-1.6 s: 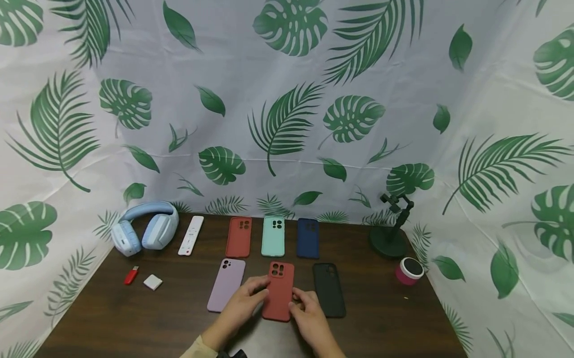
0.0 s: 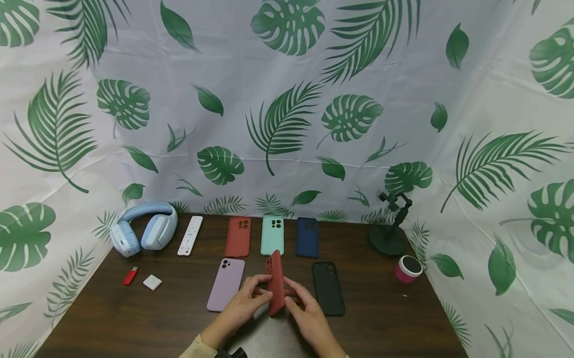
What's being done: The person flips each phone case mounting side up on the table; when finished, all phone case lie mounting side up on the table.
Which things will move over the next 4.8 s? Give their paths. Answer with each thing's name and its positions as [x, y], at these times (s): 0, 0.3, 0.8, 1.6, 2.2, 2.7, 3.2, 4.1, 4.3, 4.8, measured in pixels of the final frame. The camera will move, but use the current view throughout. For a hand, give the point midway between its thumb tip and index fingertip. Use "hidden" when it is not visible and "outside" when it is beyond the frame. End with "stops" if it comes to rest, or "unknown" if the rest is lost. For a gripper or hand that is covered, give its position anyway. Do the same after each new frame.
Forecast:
left hand: [275, 284] [275, 282] [271, 280] [265, 277] [269, 285] [271, 285] [270, 282] [232, 259] [231, 266] [231, 274]
right hand: [287, 287] [283, 290] [279, 298] [287, 297] [291, 292] [293, 291] [292, 287] [251, 268] [248, 272] [242, 279]

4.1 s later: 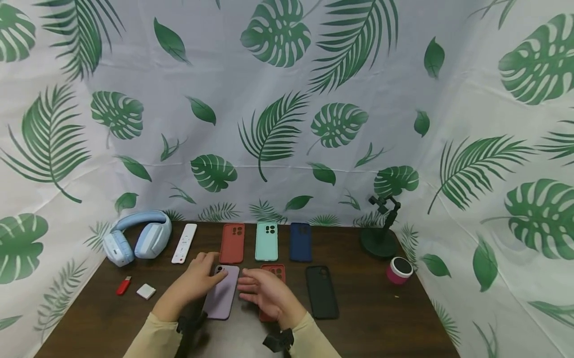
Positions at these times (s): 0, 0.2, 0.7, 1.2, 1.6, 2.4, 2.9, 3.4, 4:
left hand: [226, 265] [225, 272] [226, 280] [230, 279] [231, 281] [230, 278] [228, 276] [225, 274] [219, 276]
right hand: [245, 272] [242, 276] [236, 284] [235, 283] [236, 281] [237, 279] [234, 278] [232, 285] [228, 290]

